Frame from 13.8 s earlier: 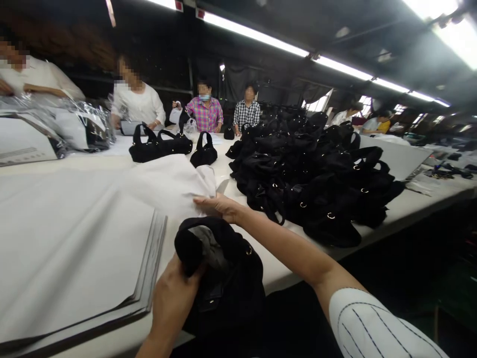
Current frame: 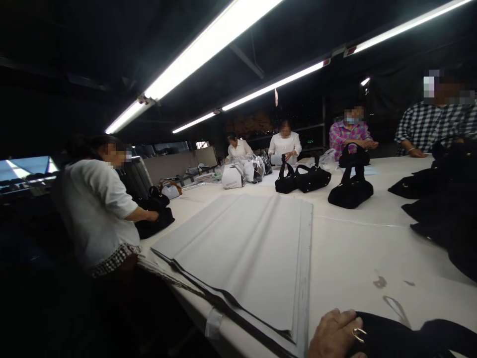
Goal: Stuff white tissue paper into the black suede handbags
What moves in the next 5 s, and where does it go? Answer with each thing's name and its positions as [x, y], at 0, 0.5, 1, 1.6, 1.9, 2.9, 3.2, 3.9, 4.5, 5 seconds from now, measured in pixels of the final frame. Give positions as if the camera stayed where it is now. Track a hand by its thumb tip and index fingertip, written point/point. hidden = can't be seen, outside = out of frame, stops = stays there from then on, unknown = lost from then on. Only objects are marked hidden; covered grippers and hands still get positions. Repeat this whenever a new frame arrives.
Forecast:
black suede handbag: [406, 341] outside outside [397, 332] [396, 313] [447, 339] [431, 333] [427, 334] [440, 344] [446, 357]
crumpled white tissue paper: hidden hidden [424, 333] [400, 310] [400, 295] [452, 320] [413, 314] [418, 313] [423, 313] outside
left hand: outside/[363, 323] [355, 339]/[361, 339] [354, 289]/[349, 287] [342, 288]/[333, 287] [340, 285]/[332, 288] [399, 299]/[382, 296] [392, 292]/[374, 298] [371, 277]/[355, 280] [382, 280]/[369, 274] [470, 346]/[459, 331]

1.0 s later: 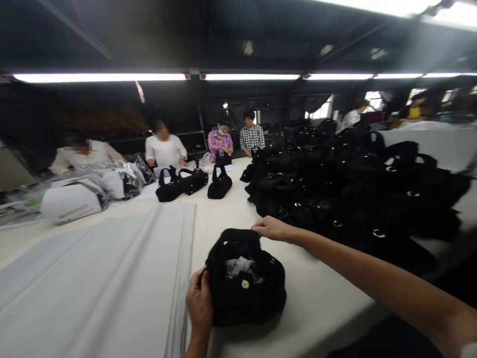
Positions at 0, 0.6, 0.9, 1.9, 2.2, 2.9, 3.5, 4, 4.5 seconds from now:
black suede handbag: [246, 283] [232, 279] [232, 266] [243, 266] [241, 267] [241, 268] [244, 269] stops
crumpled white tissue paper: [242, 268] [238, 261] [237, 251] [251, 255] [242, 263] [245, 261] [247, 259] [273, 258] hidden
left hand: [208, 270]/[209, 270] [205, 274]/[202, 276] [203, 273]/[201, 279] [229, 258]/[223, 262] [225, 256]/[217, 268] [218, 252]/[210, 262] [222, 250]/[216, 251] [254, 260]/[252, 254] [276, 269]/[269, 258]

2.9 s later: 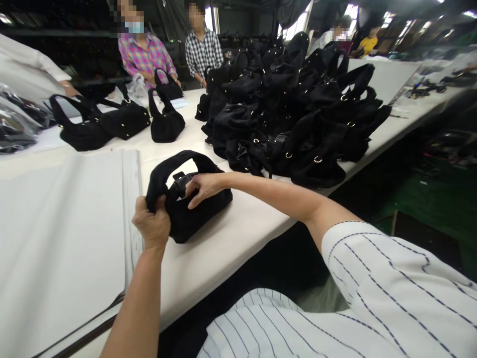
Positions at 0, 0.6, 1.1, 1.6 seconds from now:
crumpled white tissue paper: [190, 199] [193, 197] [224, 192] hidden
left hand: [162, 197]/[154, 207] [167, 194]/[160, 196] [207, 197]/[206, 193] [227, 201]/[222, 193]
right hand: [191, 208]/[188, 201] [218, 215]/[203, 205] [247, 178]/[244, 174] [239, 183]/[231, 182]

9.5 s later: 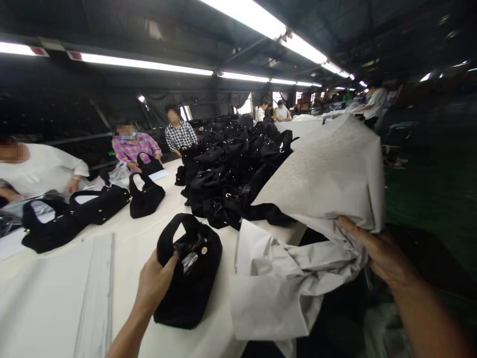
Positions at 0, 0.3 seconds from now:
black suede handbag: [189, 273] [170, 307]
crumpled white tissue paper: [189, 261] [170, 281]
white tissue paper sheet: [317, 224] [312, 189]
left hand: [178, 247]/[174, 247] [158, 282]/[133, 296]
right hand: [340, 218]/[341, 207] [334, 207]/[340, 198]

